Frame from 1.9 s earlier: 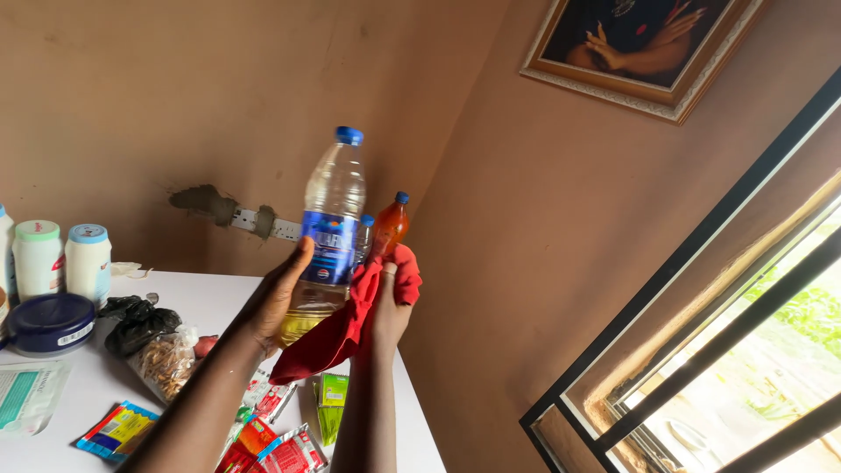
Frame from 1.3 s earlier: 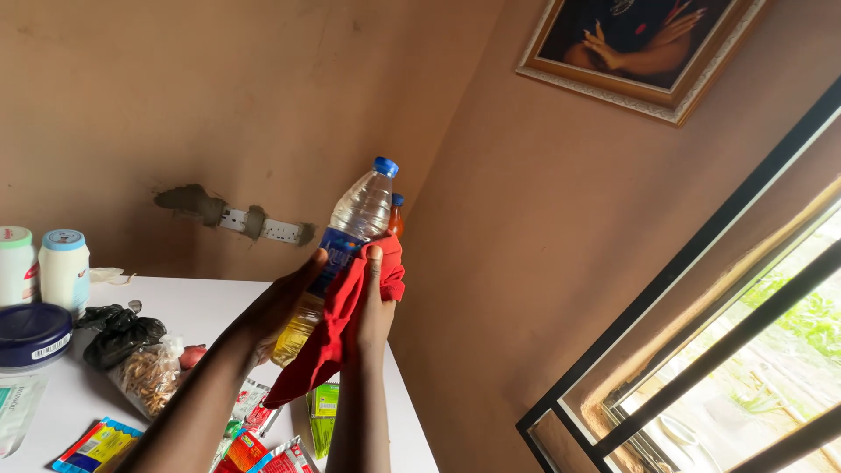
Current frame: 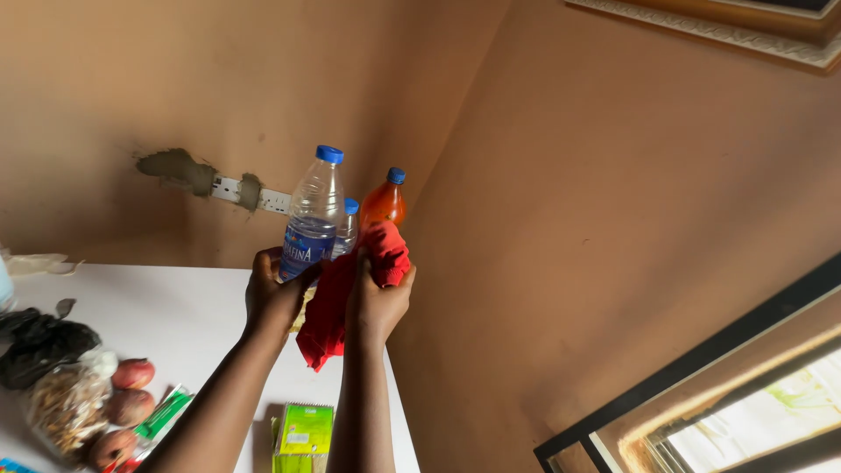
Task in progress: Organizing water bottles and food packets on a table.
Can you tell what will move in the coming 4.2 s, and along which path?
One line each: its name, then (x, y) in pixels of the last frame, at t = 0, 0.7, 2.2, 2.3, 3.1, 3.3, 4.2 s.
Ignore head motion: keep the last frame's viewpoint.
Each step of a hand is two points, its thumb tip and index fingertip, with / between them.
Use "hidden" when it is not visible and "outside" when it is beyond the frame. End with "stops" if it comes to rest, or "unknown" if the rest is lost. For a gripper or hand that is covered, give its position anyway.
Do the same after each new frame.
clear blue-capped bottle with yellow oil: (310, 238) (290, 231) (292, 249) (291, 252) (295, 262) stops
red cloth: (342, 292) (401, 246) (383, 263) (382, 264) (362, 279) (351, 290) (265, 369)
left hand: (322, 266)/(289, 254) (305, 254)/(265, 246) (306, 275)/(272, 254) (306, 278)/(265, 254) (280, 266)/(237, 248) (272, 258)/(230, 245) (236, 368)/(290, 359)
right hand: (365, 251)/(389, 251) (418, 208)/(436, 215) (397, 227)/(418, 230) (398, 228)/(417, 230) (377, 230)/(401, 236) (367, 239)/(394, 242) (249, 364)/(297, 349)

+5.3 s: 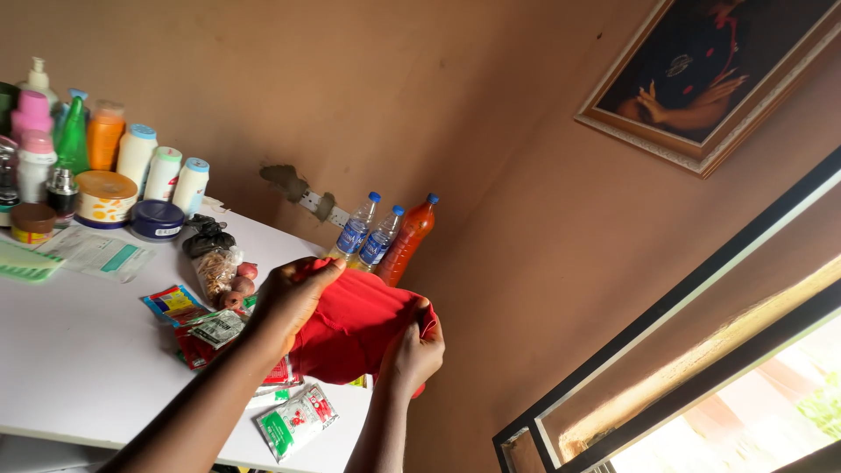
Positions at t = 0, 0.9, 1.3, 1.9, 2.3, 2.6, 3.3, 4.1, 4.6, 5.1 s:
red cloth: (352, 326) (350, 363) (297, 386) (296, 376) (254, 369) (249, 357) (182, 259) (129, 269) (101, 283) (60, 331)
left hand: (337, 263)/(339, 270) (359, 283)/(353, 257) (339, 317)/(335, 299) (324, 311)/(330, 315) (301, 261)/(317, 268) (283, 272)/(287, 259) (131, 230)/(154, 259) (112, 231)/(128, 227) (84, 249)/(101, 259) (86, 266)/(36, 270)
right hand: (427, 299)/(414, 304) (376, 294)/(361, 270) (393, 290)/(382, 265) (390, 296)/(390, 287) (358, 283)/(346, 281) (286, 295)/(277, 276) (217, 234)/(218, 223) (157, 233)/(129, 232) (125, 251)/(124, 268) (87, 285)/(136, 289)

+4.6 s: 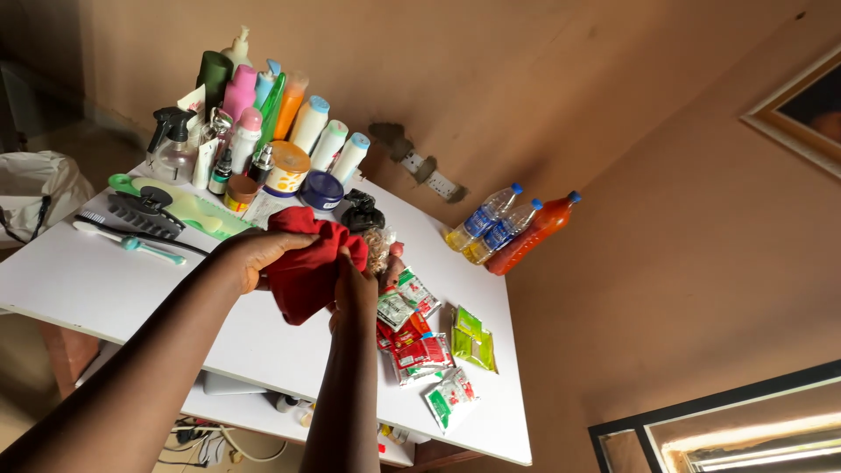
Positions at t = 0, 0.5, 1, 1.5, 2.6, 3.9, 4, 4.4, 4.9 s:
red cloth: (310, 265) (265, 301) (246, 284) stops
small square green sachet: (468, 322) (468, 322) (468, 322) (468, 322) (468, 322) (471, 312) (472, 311) (474, 318) (488, 311)
left hand: (312, 238)/(309, 242) (295, 247)/(244, 240) (306, 275)/(292, 279) (391, 270)/(377, 293) (486, 323)/(473, 322) (461, 299)/(445, 296) (461, 301)/(447, 299) (457, 310)/(443, 303) (461, 299)/(450, 288)
right hand: (347, 245)/(336, 257) (299, 266)/(327, 270) (267, 292)/(269, 281) (368, 279)/(366, 268) (525, 348)/(516, 339) (481, 320)/(481, 318) (477, 320)/(478, 317) (474, 319)/(476, 315) (483, 317)/(483, 310)

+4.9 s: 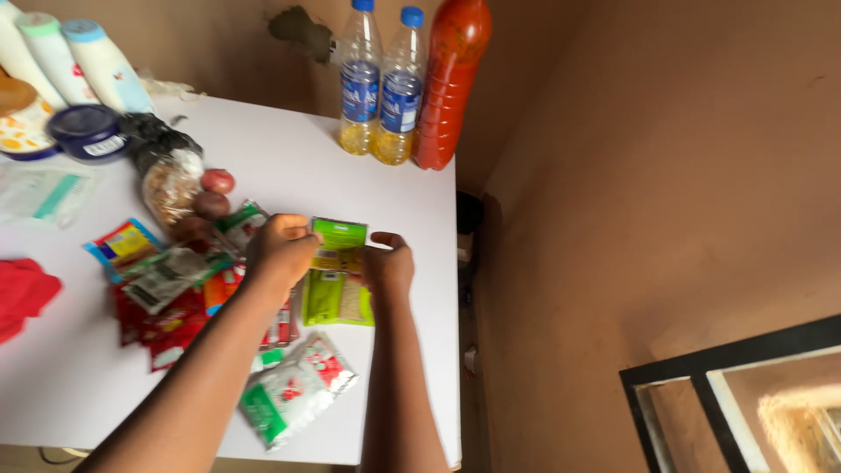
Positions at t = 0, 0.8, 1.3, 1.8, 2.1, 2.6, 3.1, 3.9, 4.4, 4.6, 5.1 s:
small square green sachet: (338, 246) (211, 223) (205, 265) stops
larger lime-green food packet: (338, 298) (338, 298) (338, 298) (338, 298) (338, 298) (361, 283) (357, 280) (258, 226) (186, 204) (173, 195) (242, 189)
left hand: (319, 236)/(306, 223) (204, 206)/(208, 190) (203, 233)/(218, 208) (267, 211)/(263, 217) (338, 252)/(325, 255) (369, 274)/(323, 247) (352, 258)/(315, 237) (251, 208)/(247, 189) (190, 182)/(188, 168) (179, 174)/(179, 163) (239, 175)/(236, 164)
right hand: (362, 252)/(373, 239) (215, 240)/(235, 227) (233, 266)/(248, 256) (278, 253)/(291, 257) (350, 254)/(366, 252) (400, 290)/(428, 284) (400, 290)/(419, 286) (326, 245)/(344, 231) (268, 217)/(290, 202) (256, 210)/(277, 196) (309, 205)/(324, 194)

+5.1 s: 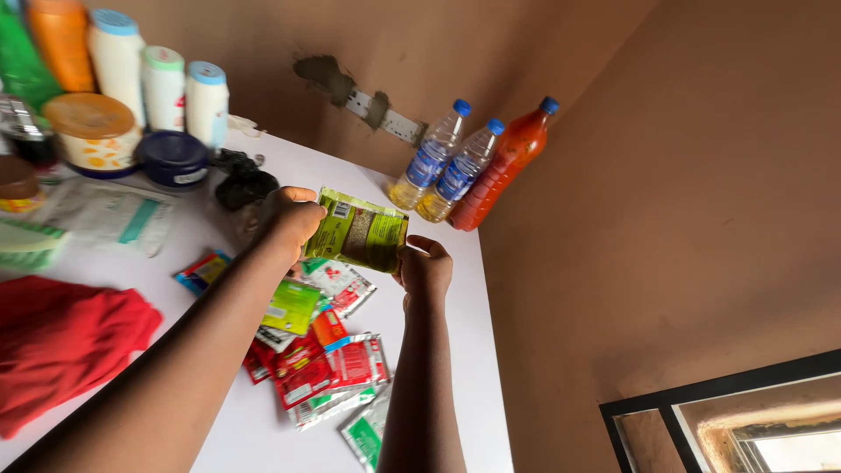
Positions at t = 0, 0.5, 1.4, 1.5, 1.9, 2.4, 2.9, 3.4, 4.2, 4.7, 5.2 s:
larger lime-green food packet: (357, 231) (429, 231) (456, 231) (457, 231) (456, 233) (456, 247) stops
left hand: (324, 209)/(314, 197) (389, 217)/(380, 211) (423, 224)/(412, 217) (424, 225)/(413, 218) (417, 227)/(402, 219) (420, 224)/(402, 216) (415, 220)/(407, 218) (348, 211)/(347, 211) (283, 236)/(294, 235) (299, 266)/(303, 242) (313, 278)/(297, 269)
right hand: (402, 249)/(409, 240) (450, 250)/(454, 243) (474, 249)/(477, 242) (476, 252)/(479, 239) (477, 248)/(482, 238) (483, 243)/(485, 234) (489, 248)/(493, 239) (434, 245)/(439, 236) (361, 253)/(366, 243) (324, 289)/(339, 275) (302, 298)/(327, 287)

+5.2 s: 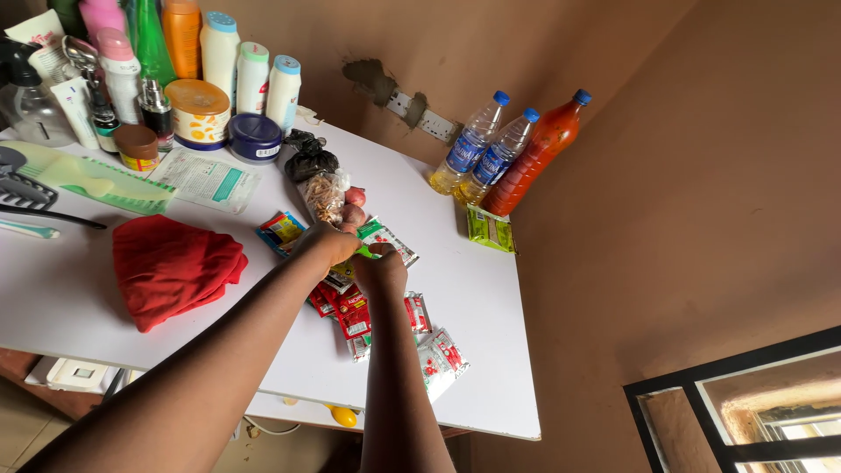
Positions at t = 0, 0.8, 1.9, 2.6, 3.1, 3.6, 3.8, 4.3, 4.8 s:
small square green sachet: (355, 259) (385, 222) (372, 201) (427, 218) (486, 237) (497, 229) (496, 230) (485, 229) (480, 230)
left hand: (359, 244)/(344, 238) (377, 203)/(386, 185) (367, 182)/(362, 172) (408, 204)/(407, 196) (425, 197)/(428, 195) (457, 202)/(455, 212) (466, 208)/(461, 220) (470, 216)/(465, 222) (466, 224)/(461, 222)
right hand: (353, 257)/(372, 252) (394, 217)/(419, 213) (389, 224)/(388, 234) (446, 214)/(444, 214) (494, 239)/(493, 245) (509, 239)/(508, 240) (506, 242)/(507, 240) (493, 245)/(492, 236) (486, 243)/(486, 236)

